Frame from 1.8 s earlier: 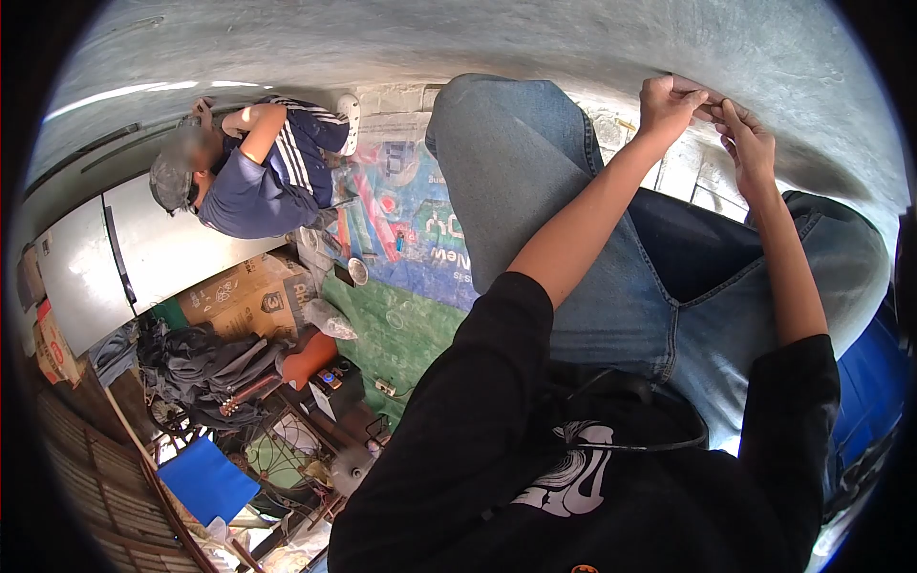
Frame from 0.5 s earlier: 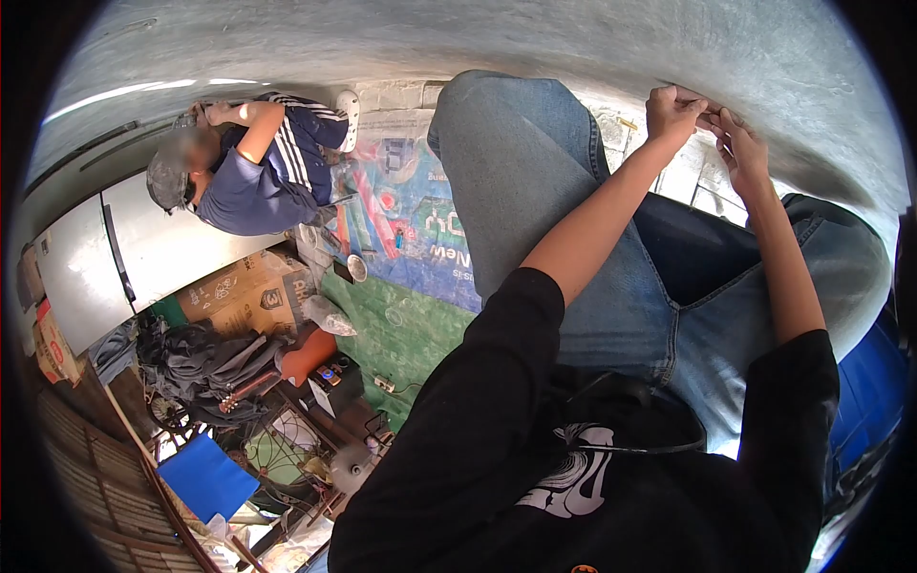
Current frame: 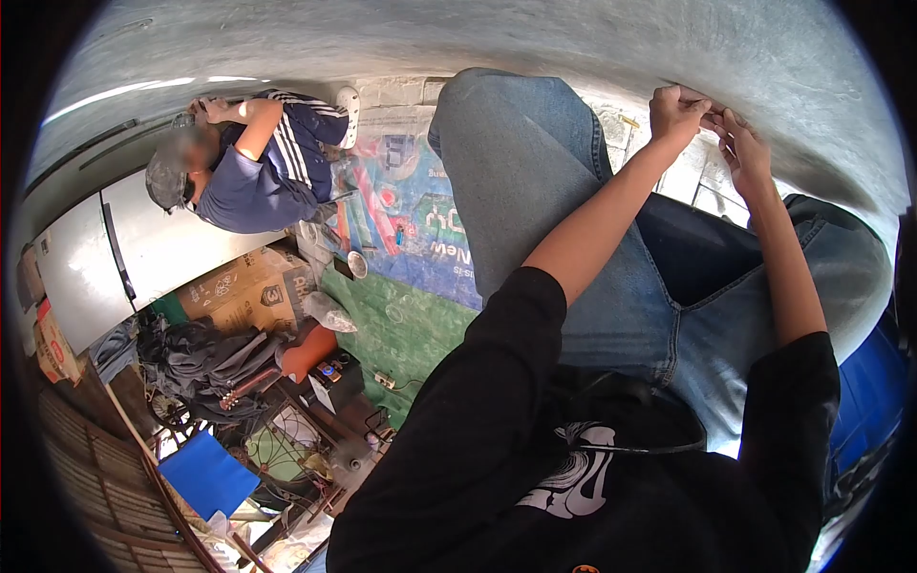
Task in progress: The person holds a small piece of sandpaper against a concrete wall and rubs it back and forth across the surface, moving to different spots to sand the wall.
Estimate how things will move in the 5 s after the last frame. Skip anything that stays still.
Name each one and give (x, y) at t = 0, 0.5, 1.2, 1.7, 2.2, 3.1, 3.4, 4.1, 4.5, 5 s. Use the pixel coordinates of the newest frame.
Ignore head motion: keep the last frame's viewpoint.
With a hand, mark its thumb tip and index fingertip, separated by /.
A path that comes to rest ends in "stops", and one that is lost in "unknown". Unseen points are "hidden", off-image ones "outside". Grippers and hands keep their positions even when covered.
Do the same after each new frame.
small brown sandpaper piece: (711, 107) (710, 108) (709, 109) (710, 111) (714, 107) (742, 88) (742, 84) (761, 102) (746, 94) (766, 99)
left hand: (707, 104)/(705, 104) (706, 106)/(704, 105) (702, 106)/(700, 105) (703, 107)/(700, 108) (713, 103)/(712, 104) (735, 88)/(734, 88) (732, 86)/(732, 88) (752, 97)/(751, 95) (738, 89)/(735, 87) (760, 96)/(757, 95)
right hand: (726, 111)/(719, 109) (724, 112)/(719, 111) (723, 114)/(719, 113) (722, 114)/(719, 115) (731, 113)/(727, 114) (760, 103)/(753, 95) (759, 101)/(753, 96) (775, 116)/(769, 106) (766, 107)/(760, 100) (784, 115)/(777, 112)

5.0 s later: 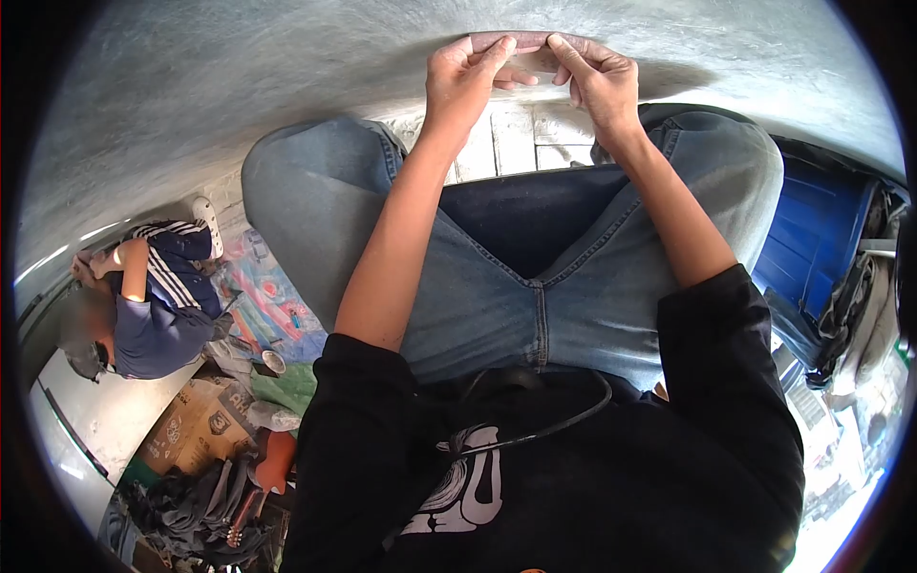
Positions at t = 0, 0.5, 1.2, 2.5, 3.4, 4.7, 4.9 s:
small brown sandpaper piece: (527, 42) (501, 49) (479, 42) (533, 53) (507, 54) (499, 60) (521, 57)
left hand: (513, 43)/(516, 43) (488, 46)/(491, 50) (468, 42)/(466, 47) (517, 50)/(529, 54) (492, 49)/(502, 56) (486, 58)/(486, 61) (508, 58)/(514, 62)
right hand: (554, 46)/(549, 48) (526, 56)/(516, 57) (502, 46)/(492, 57) (550, 49)/(546, 51) (527, 49)/(525, 55) (516, 63)/(506, 68) (542, 55)/(534, 61)

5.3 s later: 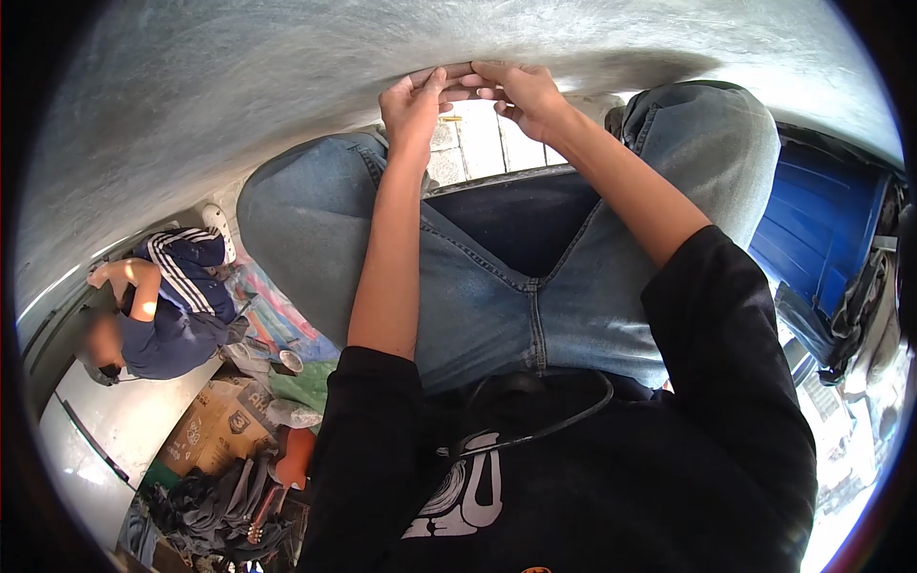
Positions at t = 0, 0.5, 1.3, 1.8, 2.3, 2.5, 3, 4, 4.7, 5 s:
small brown sandpaper piece: (458, 70) (506, 63) (510, 60) (477, 70) (493, 90) (488, 102) (480, 67) (491, 66) (504, 57) (492, 59)
left hand: (447, 70)/(449, 70) (491, 66)/(498, 64) (492, 61)/(500, 63) (461, 67)/(465, 73) (478, 86)/(483, 89) (474, 95)/(477, 100) (451, 65)/(462, 65) (471, 132)/(477, 137) (463, 140)/(464, 138) (463, 138)/(464, 136)
right hand: (481, 67)/(473, 74) (520, 59)/(517, 70) (527, 59)/(521, 71) (496, 71)/(485, 78) (509, 80)/(504, 91) (505, 95)/(498, 106) (509, 53)/(495, 61) (508, 62)/(509, 69) (498, 56)/(512, 60) (489, 56)/(496, 57)

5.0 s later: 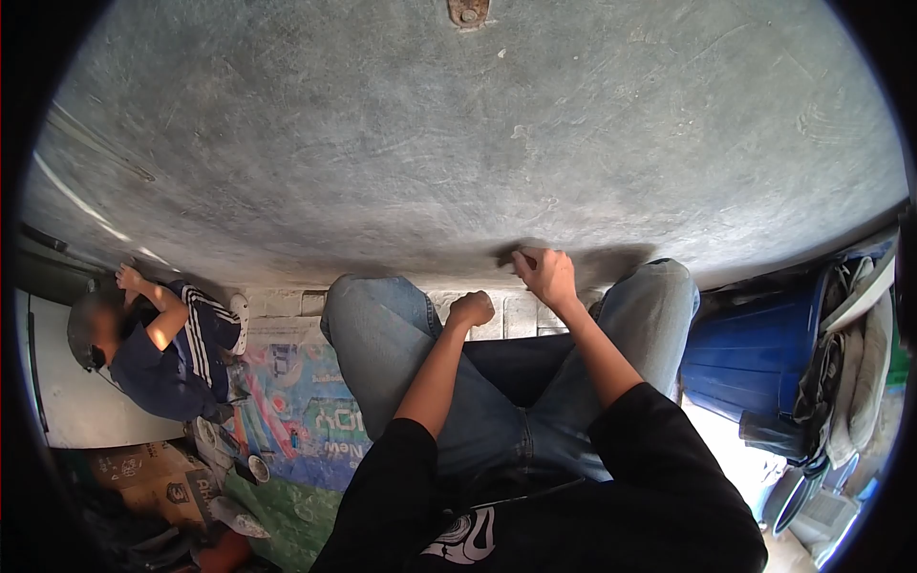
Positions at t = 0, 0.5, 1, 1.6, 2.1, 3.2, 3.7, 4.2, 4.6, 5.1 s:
small brown sandpaper piece: (520, 258) (526, 296) (509, 300) (516, 277) (522, 256) (515, 253) (510, 254) (501, 255) (523, 255) (514, 257)
left hand: (486, 311)/(486, 310) (510, 304)/(500, 307) (489, 301)/(496, 294) (506, 278)/(501, 293) (505, 256)/(508, 257) (501, 249)/(504, 251) (498, 249)/(497, 250) (491, 250)/(493, 252) (511, 252)/(514, 254) (503, 252)/(505, 257)
right hand: (519, 256)/(522, 257) (531, 285)/(532, 286) (520, 285)/(522, 283) (529, 266)/(525, 270) (537, 255)/(529, 257) (529, 248)/(525, 252) (524, 252)/(515, 254) (517, 251)/(510, 256) (539, 251)/(532, 255) (527, 252)/(521, 259)

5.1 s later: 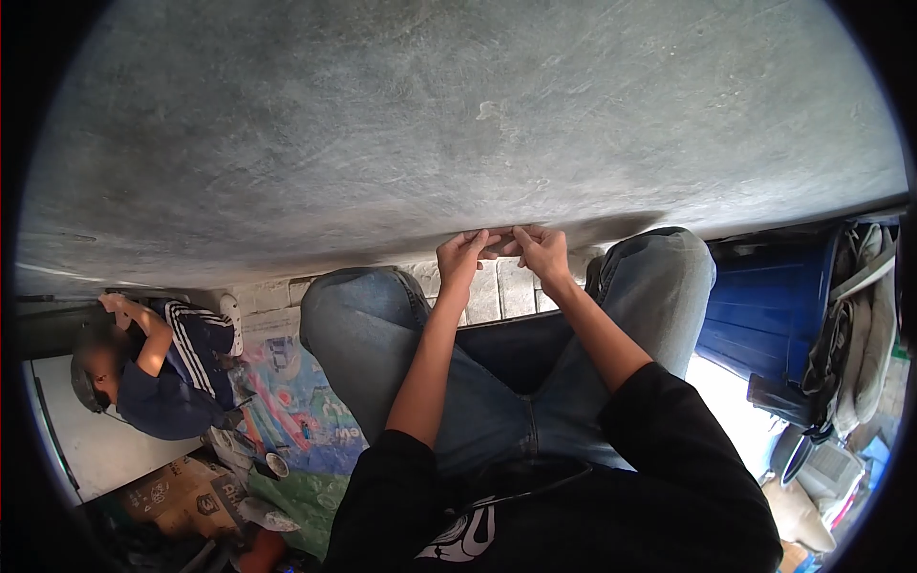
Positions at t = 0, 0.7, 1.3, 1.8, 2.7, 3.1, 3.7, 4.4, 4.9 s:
small brown sandpaper piece: (502, 235) (495, 235) (489, 237) (484, 238) stops
left hand: (488, 231)/(491, 235) (480, 232)/(484, 235) (475, 232)/(484, 236) (467, 234)/(476, 235) stops
right hand: (516, 227)/(510, 234) (508, 229)/(504, 237) (504, 230)/(496, 239) (499, 231)/(489, 241) (499, 232)/(492, 244) (498, 231)/(490, 241) stops

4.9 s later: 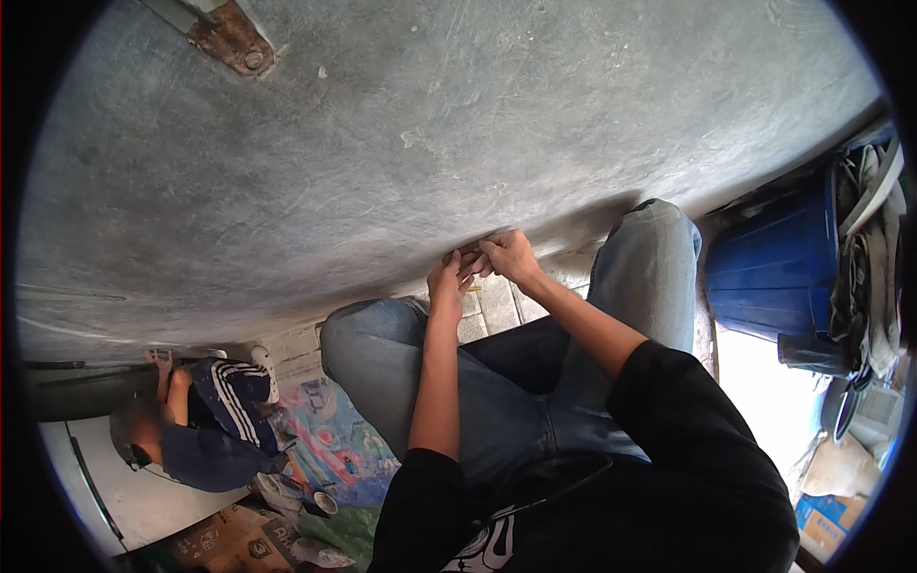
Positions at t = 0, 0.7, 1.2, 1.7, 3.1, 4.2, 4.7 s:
small brown sandpaper piece: (470, 251) (490, 260) (501, 265) (502, 257) (496, 254) (494, 251) (488, 255)
left hand: (456, 251)/(463, 250) (478, 261)/(481, 261) (494, 264)/(497, 264) (491, 256)/(495, 258) (485, 252)/(483, 248) stops
right hand: (484, 242)/(476, 252) (505, 253)/(500, 259) (518, 257)/(515, 261) (520, 247)/(519, 249) (507, 246)/(505, 249) (503, 246)/(500, 248) (495, 252)/(494, 254)

